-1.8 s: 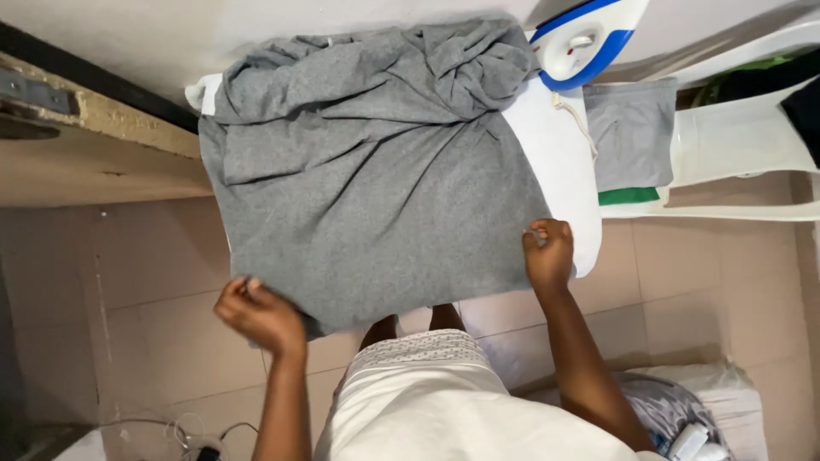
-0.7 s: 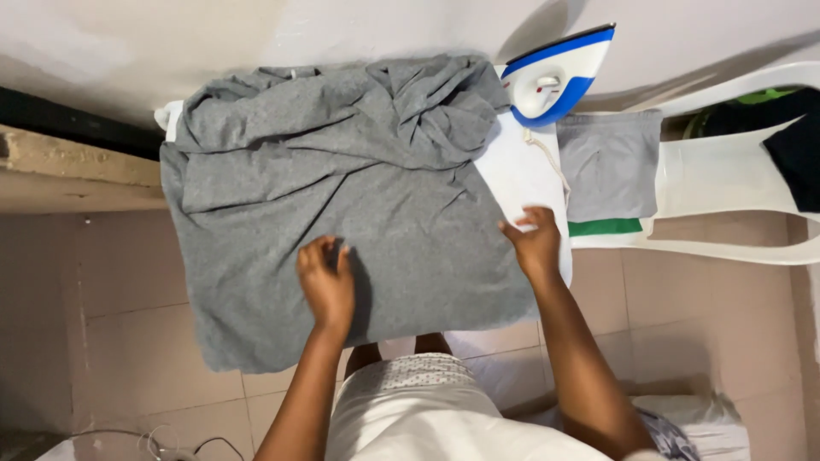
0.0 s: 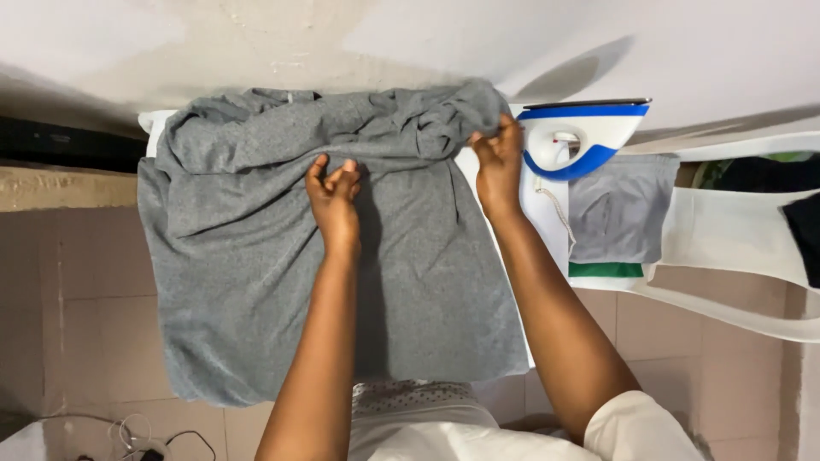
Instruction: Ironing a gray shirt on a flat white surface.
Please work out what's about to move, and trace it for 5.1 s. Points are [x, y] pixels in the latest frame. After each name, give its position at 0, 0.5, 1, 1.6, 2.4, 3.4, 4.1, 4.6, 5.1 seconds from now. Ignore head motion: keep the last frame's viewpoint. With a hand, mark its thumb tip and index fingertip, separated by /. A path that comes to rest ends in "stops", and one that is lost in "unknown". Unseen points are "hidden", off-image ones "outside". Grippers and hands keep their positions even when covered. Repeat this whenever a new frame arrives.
gray shirt: [331, 243] [338, 250] [334, 255] [329, 267] [337, 257] [340, 250] [347, 248] [349, 251] [337, 252]
left hand: [349, 167]/[326, 158] [446, 184]/[441, 150] [409, 160]/[405, 141] [424, 270]/[417, 236] [350, 402]/[349, 391] [395, 395]/[395, 373] [481, 306]/[480, 286] [523, 209]/[490, 164] [512, 216]/[510, 182]
right hand: [477, 137]/[489, 113] [472, 201]/[493, 186] [520, 208]/[526, 206] [519, 308]/[529, 304] [501, 369]/[515, 366] [516, 330]/[534, 326] [511, 253]/[528, 250] [545, 249]/[554, 242] [506, 243]/[513, 221]

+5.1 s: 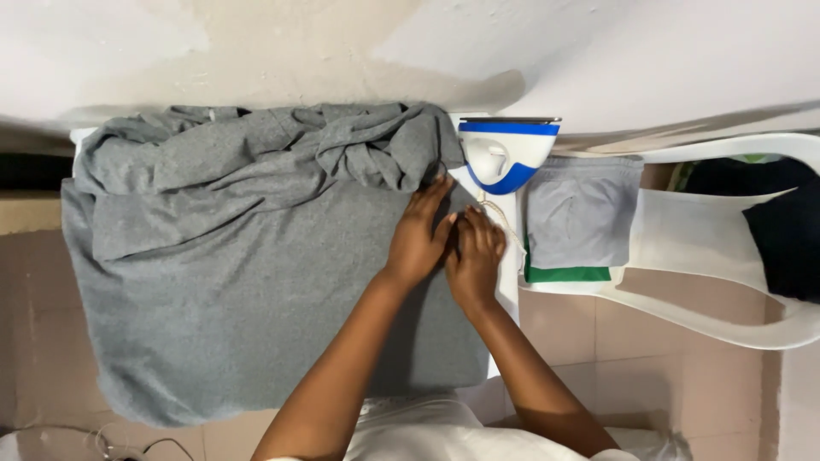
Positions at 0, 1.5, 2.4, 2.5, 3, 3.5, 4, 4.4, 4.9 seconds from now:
gray shirt: [275, 259] [280, 255] [280, 255] [280, 255] [277, 258] [294, 253] stops
blue and white iron: [506, 152] [375, 301] [307, 307] [300, 278] [272, 322] [267, 301] [238, 296] [234, 322] [375, 267]
left hand: [452, 216]/[449, 180] [292, 280]/[289, 251] [225, 282]/[231, 254] [184, 254]/[168, 230] [106, 208]/[99, 199] [180, 246]/[177, 246] [149, 254]/[143, 244] [165, 291]/[165, 272] [321, 311]/[329, 287]
right hand: [453, 243]/[460, 219] [365, 319]/[381, 278] [297, 306]/[315, 268] [292, 272]/[313, 239] [257, 328]/[277, 288] [253, 298]/[279, 262] [219, 294]/[244, 258] [222, 336]/[228, 296] [373, 263]/[391, 233]

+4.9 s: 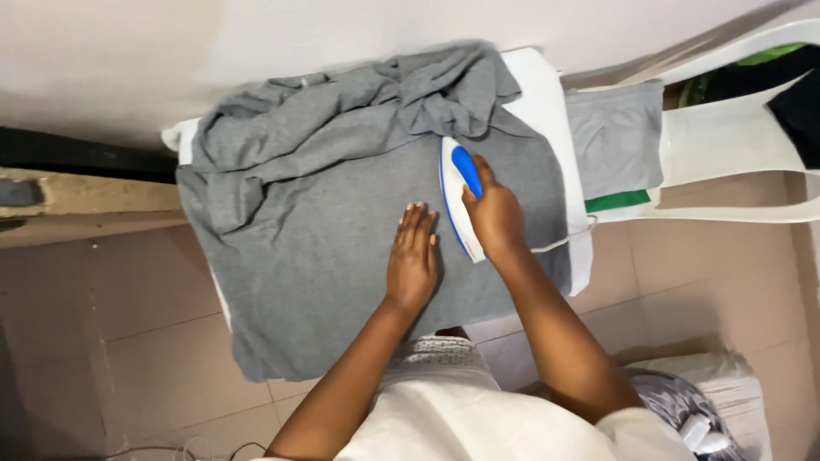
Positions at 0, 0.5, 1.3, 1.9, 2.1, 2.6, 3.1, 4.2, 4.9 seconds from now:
blue and white iron: [463, 196] [573, 195] [560, 235] [495, 280] [466, 291] [389, 293] [360, 309] [295, 255] [380, 242]
left hand: [429, 236]/[431, 214] [489, 226]/[473, 194] [491, 226]/[475, 194] [402, 296]/[377, 270] [390, 311]/[365, 282] [335, 315]/[308, 290] [250, 299]/[206, 283] [275, 289]/[266, 250] [350, 273]/[338, 241]
right hand: [465, 188]/[477, 156] [581, 194]/[591, 161] [565, 241]/[570, 207] [508, 293]/[491, 257] [480, 307]/[459, 274] [384, 297]/[388, 258] [358, 323]/[362, 273] [295, 250]/[298, 215] [387, 250]/[393, 206]

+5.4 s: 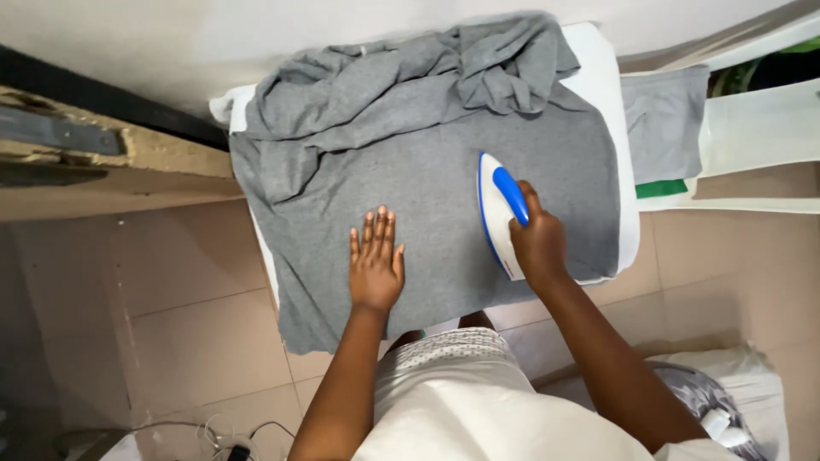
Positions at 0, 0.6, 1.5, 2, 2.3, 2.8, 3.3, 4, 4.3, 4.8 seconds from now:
blue and white iron: [504, 213] [598, 196] [634, 235] [590, 225] [538, 268] [483, 294] [432, 296] [462, 255] [511, 220] [573, 177]
left hand: [400, 244]/[390, 213] [437, 231]/[424, 200] [545, 211]/[533, 179] [520, 231]/[501, 203] [458, 278]/[433, 252] [407, 293]/[384, 268] [377, 286]/[366, 260] [385, 285]/[371, 257] [428, 258]/[407, 232] [526, 191]/[513, 158]
right hand: [518, 220]/[520, 178] [612, 200]/[619, 162] [646, 248]/[649, 209] [600, 231]/[595, 195] [554, 276]/[538, 245] [500, 301]/[482, 264] [433, 302]/[436, 268] [485, 258]/[480, 237] [531, 222]/[533, 206] [592, 179]/[598, 165]

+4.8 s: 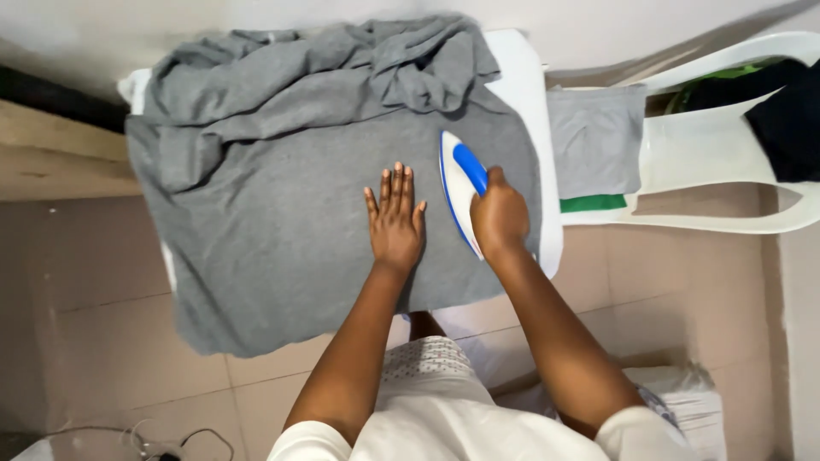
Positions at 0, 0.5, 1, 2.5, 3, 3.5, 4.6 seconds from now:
blue and white iron: [465, 190] [531, 203] [518, 141] [295, 186] [421, 185] [533, 206] [546, 39]
left hand: [421, 203]/[407, 168] [431, 187]/[407, 156] [429, 186]/[407, 155] [229, 204]/[214, 166] [351, 196]/[349, 151] [473, 193]/[473, 159] [543, 96]/[529, 65]
right hand: [483, 193]/[489, 179] [541, 209]/[551, 199] [533, 146]/[538, 135] [307, 194]/[300, 179] [444, 192]/[449, 181] [545, 214]/[554, 208] [520, 94]/[537, 69]

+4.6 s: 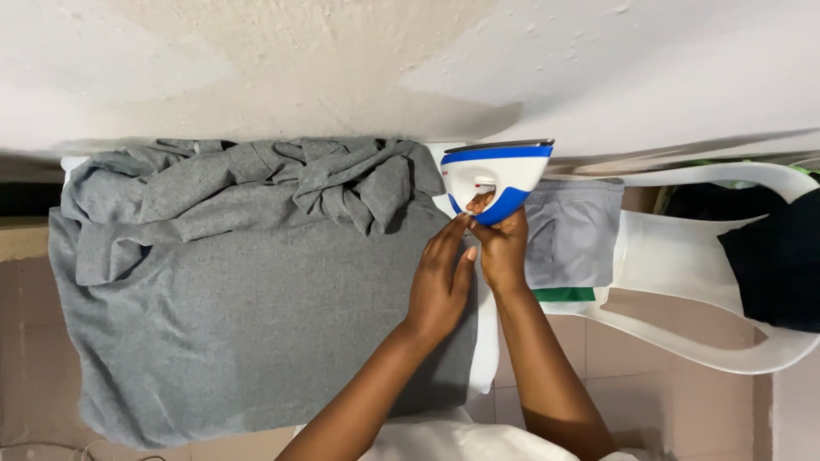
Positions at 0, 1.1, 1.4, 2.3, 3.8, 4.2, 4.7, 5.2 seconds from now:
gray shirt: [263, 288] [263, 288] [263, 288] [240, 292] [307, 292] [312, 287] [319, 257] [290, 255]
blue and white iron: [495, 179] [477, 175] [482, 167] stops
left hand: [472, 253]/[464, 216] [473, 260]/[458, 223] [443, 295]/[433, 260] [354, 360]/[363, 357] [406, 391]/[408, 371] [244, 311]/[247, 304] [143, 232]/[90, 214] [81, 176]/[80, 181]
right hand: [467, 223]/[484, 206] [466, 232]/[497, 196] [472, 285]/[499, 260] [344, 373]/[359, 336] [474, 362]/[488, 345] [474, 330]/[495, 312] [315, 207]/[312, 179] [354, 152]/[371, 149]

